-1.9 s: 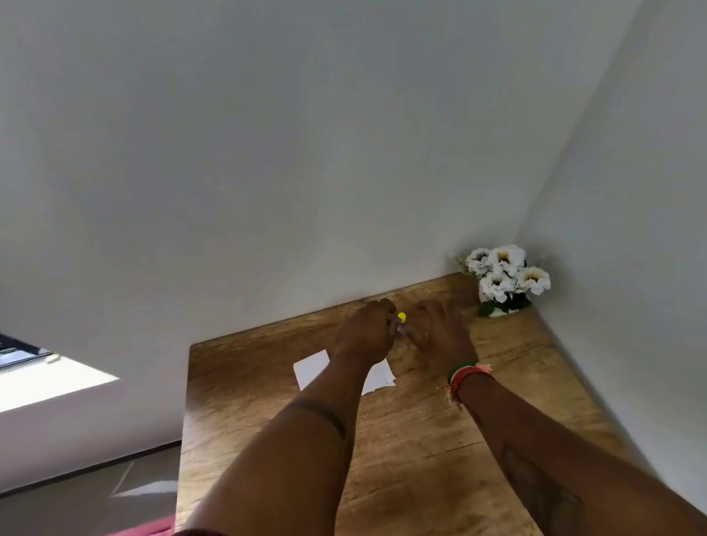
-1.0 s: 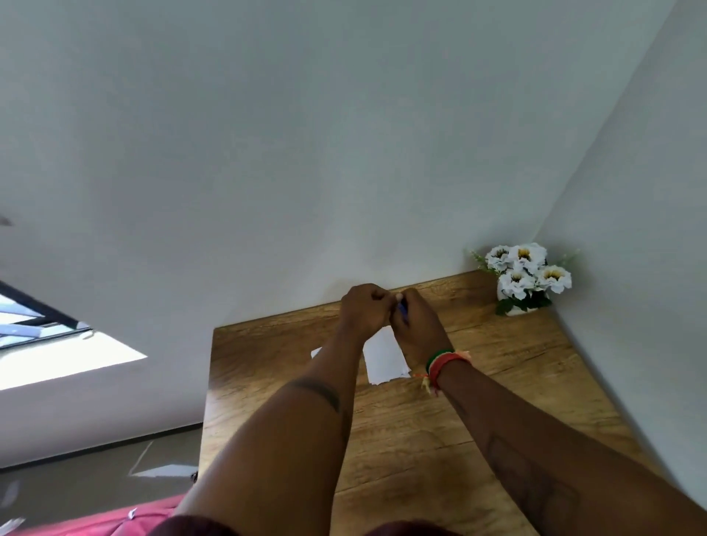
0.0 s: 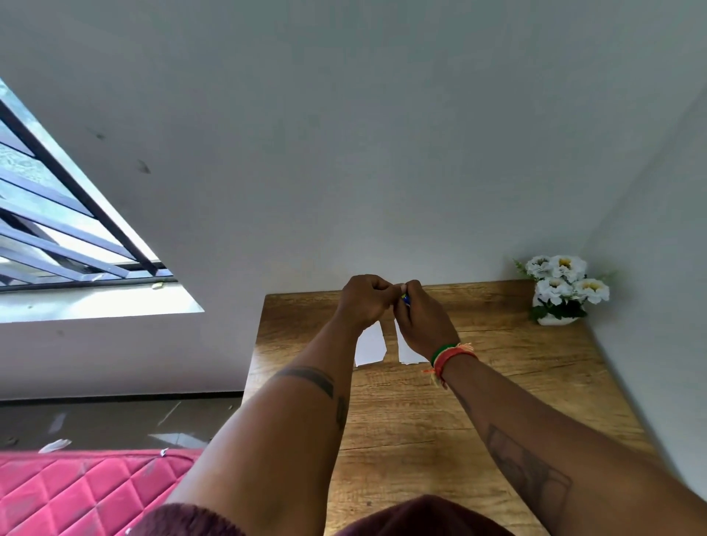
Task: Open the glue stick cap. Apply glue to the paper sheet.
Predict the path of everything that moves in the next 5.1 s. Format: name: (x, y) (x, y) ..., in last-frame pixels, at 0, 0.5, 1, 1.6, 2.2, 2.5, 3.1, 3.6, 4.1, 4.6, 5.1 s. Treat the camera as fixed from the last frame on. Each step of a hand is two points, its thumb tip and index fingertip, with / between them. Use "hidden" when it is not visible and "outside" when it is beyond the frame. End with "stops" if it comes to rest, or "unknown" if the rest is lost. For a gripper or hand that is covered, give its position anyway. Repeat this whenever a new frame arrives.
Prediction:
blue glue stick: (407, 298) (408, 296) (394, 307) (344, 330) (368, 275) (399, 261) (423, 272) (417, 268) (419, 260) (417, 267) (413, 269)
yellow glue cap: (389, 291) (365, 293) (341, 295) (320, 343) stops
left hand: (404, 285)/(396, 299) (404, 279)/(396, 295) (345, 299)/(341, 296) (323, 348)/(322, 341) (361, 267)/(361, 269) (401, 253)/(396, 248) (432, 270)/(421, 265) (425, 266)/(415, 255) (423, 255)/(415, 246) (421, 261)/(413, 255) (415, 262)/(408, 256)
right hand: (399, 298)/(401, 299) (400, 294)/(402, 292) (389, 311)/(387, 307) (339, 334)/(340, 324) (364, 279)/(370, 273) (390, 279)/(402, 262) (437, 291)/(408, 292) (432, 282)/(400, 281) (432, 267)/(399, 280) (434, 271)/(394, 285) (438, 266)/(391, 283)

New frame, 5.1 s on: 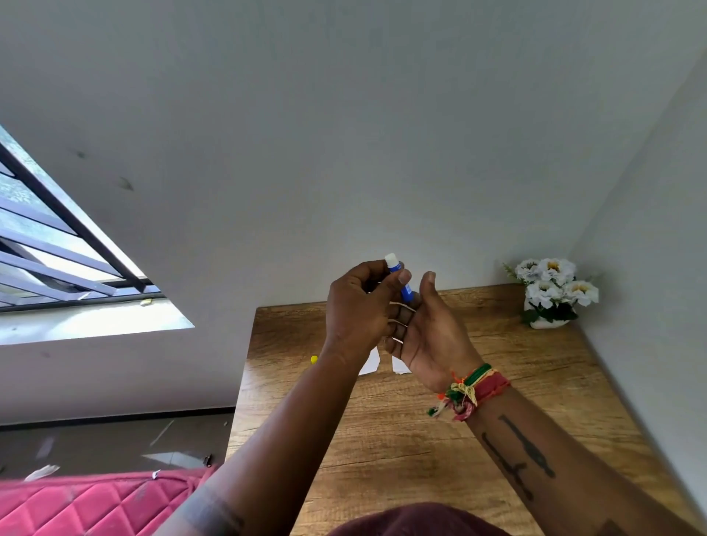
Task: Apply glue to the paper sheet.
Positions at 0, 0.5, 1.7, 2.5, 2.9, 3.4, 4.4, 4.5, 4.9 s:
blue glue stick: (400, 279) (386, 285) (359, 332) (376, 335) (378, 357) (358, 353) (371, 359) (372, 356) (360, 341)
left hand: (402, 272)/(395, 266) (396, 283)/(393, 290) (351, 363)/(339, 330) (349, 361)/(353, 334) (350, 361)/(353, 334) (325, 355)/(351, 335) stops
right hand: (425, 275)/(379, 293) (400, 296)/(390, 291) (358, 332)/(358, 326) (376, 338)/(374, 331) (376, 358)/(375, 352) (358, 351)/(355, 346) (370, 355)/(368, 354) (372, 353)/(369, 352) (362, 339)/(359, 337)

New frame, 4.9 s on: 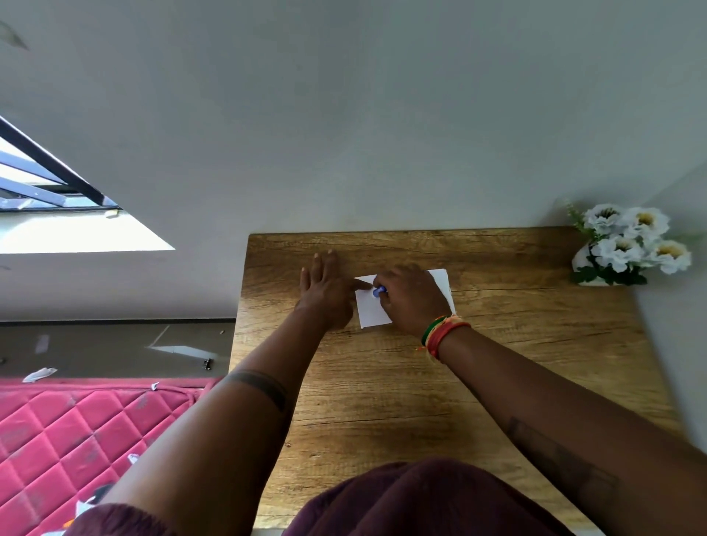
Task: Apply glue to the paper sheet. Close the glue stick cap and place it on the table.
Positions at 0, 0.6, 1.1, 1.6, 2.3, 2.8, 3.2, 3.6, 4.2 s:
blue glue stick: (379, 291) (386, 288) (425, 286) (401, 282) (386, 287) (387, 291) (387, 291) (388, 294) (388, 297)
left hand: (340, 302)/(368, 279) (342, 298)/(369, 280) (354, 299)/(378, 285) (367, 291)/(378, 278) (383, 287)/(391, 282) (387, 291)/(390, 283) (386, 291)/(389, 282) (387, 294)/(389, 285) (386, 298)/(388, 291)
right hand: (381, 290)/(377, 286) (388, 289)/(385, 285) (430, 287)/(425, 282) (420, 293)/(405, 281) (390, 310)/(385, 308) (388, 316)/(384, 312) (394, 312)/(386, 307) (383, 321)/(380, 312) (383, 320)/(383, 322)

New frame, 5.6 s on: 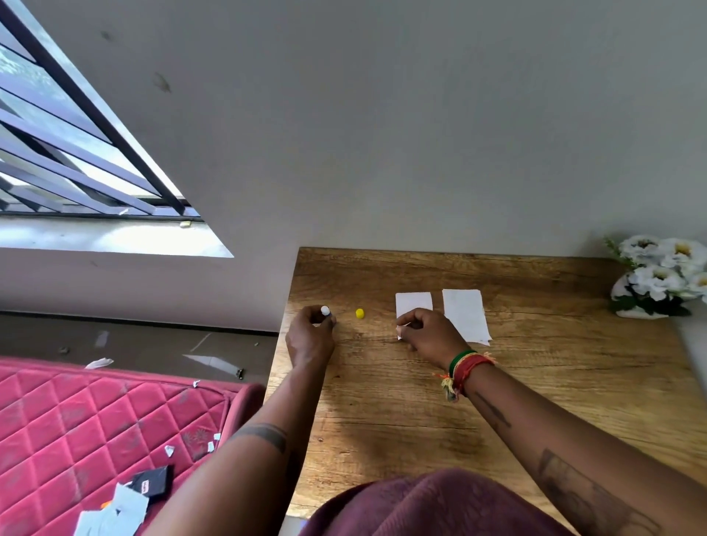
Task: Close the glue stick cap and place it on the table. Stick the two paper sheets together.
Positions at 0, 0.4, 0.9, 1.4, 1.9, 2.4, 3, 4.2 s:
larger white paper sheet with torn edge: (466, 315) (466, 315) (466, 315) (474, 315) (425, 304) (414, 316) stops
left hand: (331, 317)/(328, 313) (332, 322)/(323, 309) (433, 326)/(437, 321) (452, 324)/(446, 318) (400, 306)/(396, 302) (395, 321)/(395, 306) (403, 331)/(406, 292) (404, 350)/(410, 309)
right hand: (398, 328)/(397, 326) (406, 322)/(404, 319) (482, 325)/(481, 319) (485, 320)/(483, 325) (439, 311)/(439, 307) (425, 322)/(427, 297) (424, 326)/(431, 290) (434, 356)/(433, 313)

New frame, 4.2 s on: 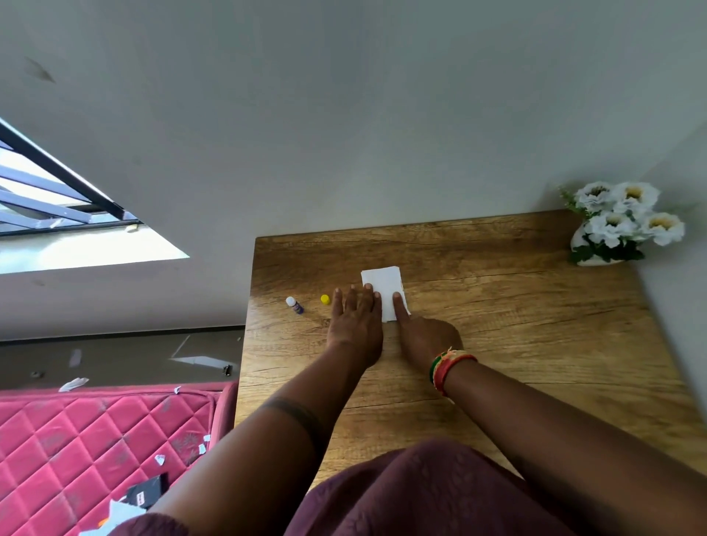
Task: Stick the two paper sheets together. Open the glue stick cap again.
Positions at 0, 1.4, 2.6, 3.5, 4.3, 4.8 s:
blue glue stick: (295, 305) (295, 305) (292, 306) (331, 259) (331, 268) (335, 267)
left hand: (373, 330)/(375, 287) (366, 355)/(370, 320) (290, 306)/(285, 298) (331, 257)/(334, 260) (330, 266)/(327, 260) (335, 266)/(334, 262)
right hand: (403, 332)/(398, 289) (398, 328)/(395, 313) (301, 307)/(290, 297) (332, 280)/(334, 273) (332, 290)/(325, 283) (340, 291)/(336, 285)

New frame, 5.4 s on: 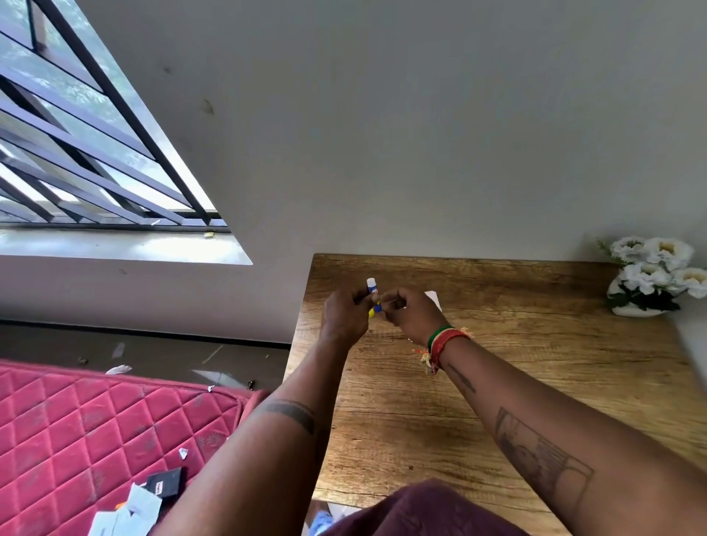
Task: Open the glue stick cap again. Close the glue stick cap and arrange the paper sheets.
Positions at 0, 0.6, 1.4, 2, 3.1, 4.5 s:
blue glue stick: (374, 295) (353, 323) (396, 294) (412, 285) (435, 292) (509, 308)
yellow glue cap: (371, 313) (372, 309) (402, 276) (413, 266) (437, 276) (515, 298)
left hand: (375, 294)/(377, 297) (353, 318)/(351, 316) (397, 292)/(398, 295) (416, 277)/(412, 289) (440, 291)/(437, 286) (455, 303)/(463, 302)
right hand: (385, 313)/(381, 304) (369, 311)/(371, 306) (407, 277)/(401, 273) (422, 288)/(416, 249) (430, 303)/(430, 280) (501, 316)/(525, 308)

